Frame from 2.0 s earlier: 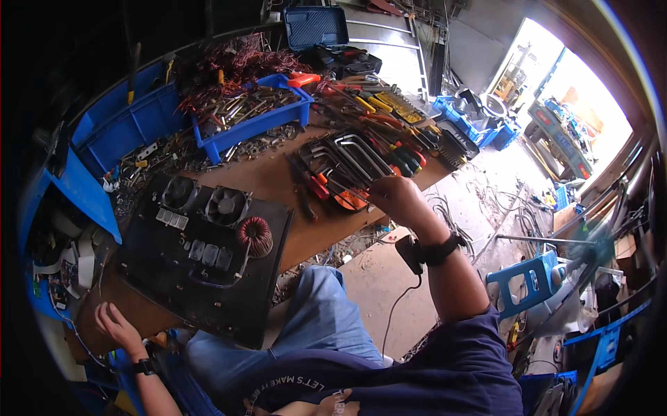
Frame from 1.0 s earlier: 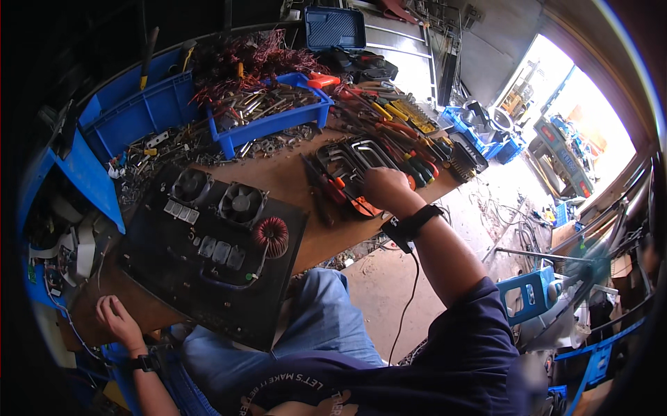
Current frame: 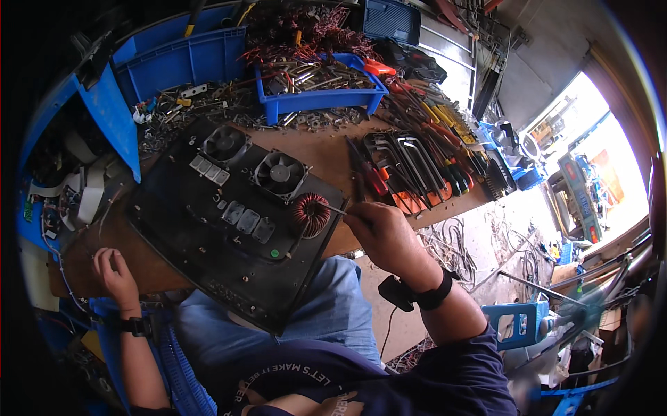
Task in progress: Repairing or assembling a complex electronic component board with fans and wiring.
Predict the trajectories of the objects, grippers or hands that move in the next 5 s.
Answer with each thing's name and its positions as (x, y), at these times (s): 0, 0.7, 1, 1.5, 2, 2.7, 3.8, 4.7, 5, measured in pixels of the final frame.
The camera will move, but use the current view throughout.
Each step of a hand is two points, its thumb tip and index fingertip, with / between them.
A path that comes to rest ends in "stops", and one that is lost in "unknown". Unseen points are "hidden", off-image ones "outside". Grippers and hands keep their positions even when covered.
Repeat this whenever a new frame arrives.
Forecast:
silver hex key: (336, 210) (329, 223) (330, 220) (331, 220) (412, 178) hidden hidden hidden hidden
dark hex key: hidden hidden hidden hidden hidden (389, 173) (335, 208) (333, 220) (325, 251)
right hand: (350, 220)/(350, 217) (342, 236)/(346, 238) (342, 233)/(348, 236) (342, 234)/(347, 237) (418, 188)/(421, 191) (394, 190)/(396, 194) (349, 217)/(350, 213) (330, 230)/(332, 236) (321, 231)/(318, 236)

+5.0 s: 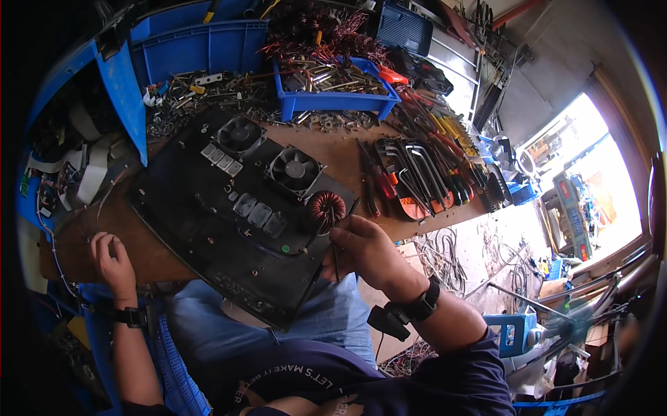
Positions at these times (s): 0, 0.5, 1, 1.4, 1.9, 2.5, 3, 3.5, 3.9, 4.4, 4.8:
dark hex key: (337, 250) (341, 248) (340, 250) (343, 223) (337, 227) (335, 226) (341, 216) (347, 197) (336, 184) stops
left hand: (112, 239)/(110, 236) (113, 239)/(110, 237) (113, 239)/(110, 237) (120, 237)/(118, 235) (172, 259)/(163, 246) (281, 320)/(293, 322) (286, 316)/(292, 328) (284, 319)/(289, 331) (290, 318)/(294, 331) (284, 313)/(288, 330) (289, 317)/(290, 331)
right hand: (334, 229)/(330, 235) (338, 226)/(331, 232) (337, 224)/(332, 233) (337, 256)/(342, 232) (339, 255)/(345, 242) (341, 249)/(343, 236) (358, 244)/(353, 228) (378, 202)/(378, 202) (347, 159)/(346, 156) (340, 166)/(349, 177) (334, 169)/(347, 170)

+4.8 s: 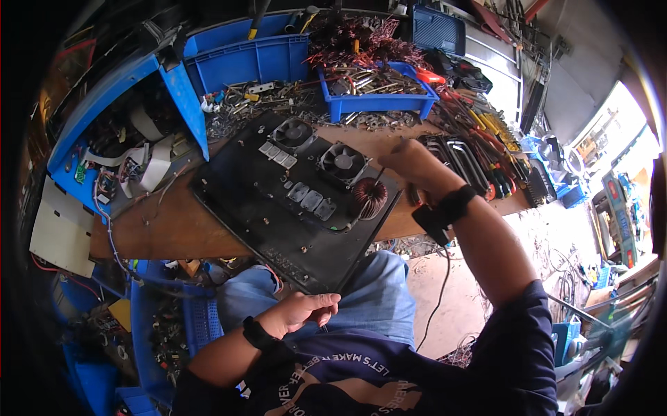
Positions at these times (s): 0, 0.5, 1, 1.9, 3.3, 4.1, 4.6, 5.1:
dark hex key: (379, 175) hidden hidden (389, 218) hidden hidden hidden hidden
left hand: (333, 298)/(333, 312) (336, 291)/(334, 310) (327, 325)/(318, 325) (387, 207)/(350, 201) (378, 213)/(359, 211) (377, 227)/(372, 198) (384, 220)/(381, 196) (376, 229)/(367, 206)
right hand: (380, 163)/(392, 165) (318, 183)/(317, 185) (340, 175)/(335, 166) (386, 237)/(390, 241) (325, 171)/(330, 164) (323, 201)/(324, 196) (320, 234)/(334, 215) (335, 242)/(345, 221)

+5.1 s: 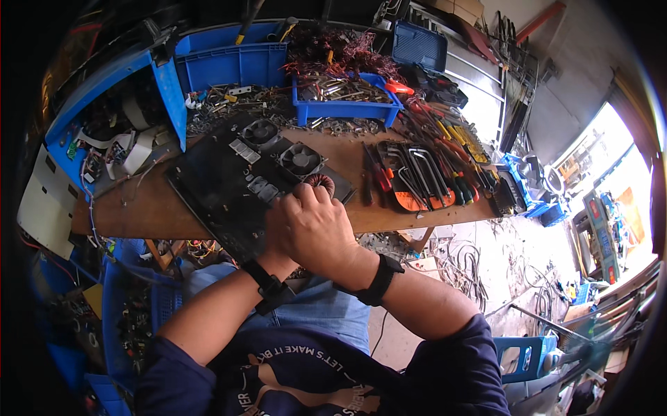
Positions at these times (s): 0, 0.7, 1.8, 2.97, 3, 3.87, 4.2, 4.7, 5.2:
dark hex key: hidden hidden (346, 175) hidden hidden (330, 166) (332, 177) (336, 199) (338, 192)
left hand: (325, 223)/(318, 201) (310, 222)/(306, 202) (315, 220)/(302, 195) (284, 229)/(280, 222) (283, 229)/(279, 221) (273, 225)/(267, 222) (272, 224)/(264, 222) (271, 221)/(263, 218) (268, 217)/(261, 214)
right hand: (281, 229)/(291, 210) (301, 226)/(307, 204) (373, 176)/(370, 178) (295, 208)/(286, 198) (298, 212)/(289, 201) (343, 155)/(348, 149) (296, 171)/(293, 170) (336, 229)/(333, 218) (315, 158)/(316, 155)

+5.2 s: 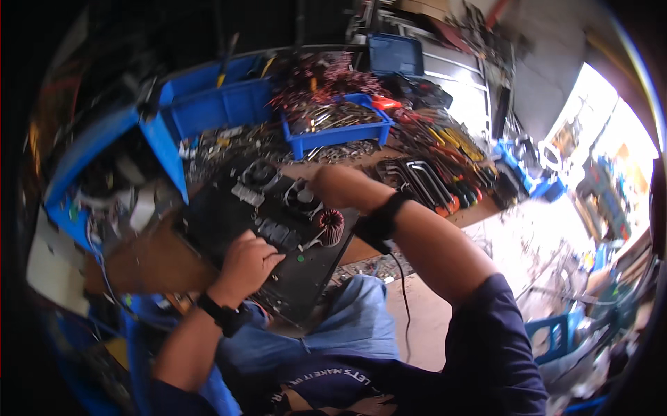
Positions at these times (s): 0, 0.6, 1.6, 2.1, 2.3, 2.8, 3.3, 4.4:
dark hex key: (345, 223) (345, 214) (348, 208) (348, 203) (348, 202) (348, 198) hidden hidden
left hand: (282, 257)/(274, 256) (273, 260)/(269, 257) (277, 259)/(272, 257) (279, 259)/(273, 257) (286, 260)/(278, 260) (290, 260)/(280, 263) (289, 261)/(279, 261) (297, 260)/(286, 259)
right hand: (316, 191)/(316, 187) (370, 233)/(373, 230) (378, 217)/(379, 217) (286, 217)/(302, 219) (305, 247)/(317, 244) (360, 187)/(361, 193) (299, 242)/(309, 238) (303, 239)/(309, 232)

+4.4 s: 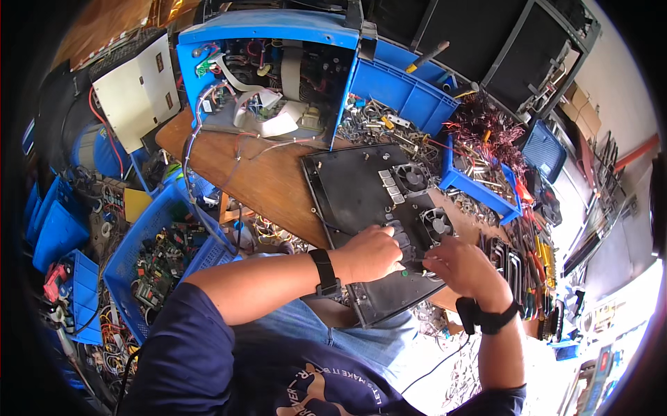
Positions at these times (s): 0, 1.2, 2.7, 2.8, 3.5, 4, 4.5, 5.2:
black panel with two fans: (377, 227) (388, 233) (390, 235) (389, 233) (390, 235) (390, 236) (389, 236) (386, 232)
copper toroidal coil with leads: (446, 269) (446, 269) (431, 267) (429, 264) (437, 260) (442, 257) (438, 258) (433, 257)
left hand: (398, 272)/(387, 264) (378, 272)/(374, 266) (408, 271)/(401, 260) (409, 269)/(401, 262) (405, 270)/(391, 262) (402, 259)/(389, 254) (405, 256)/(401, 252) (396, 250)/(395, 240)
right hand: (429, 263)/(432, 260) (425, 234)/(427, 233) (424, 233)/(423, 226) (419, 230)/(420, 221) (422, 243)/(418, 230) (416, 289)/(419, 277) (452, 286)/(450, 269) (430, 210)/(428, 208)

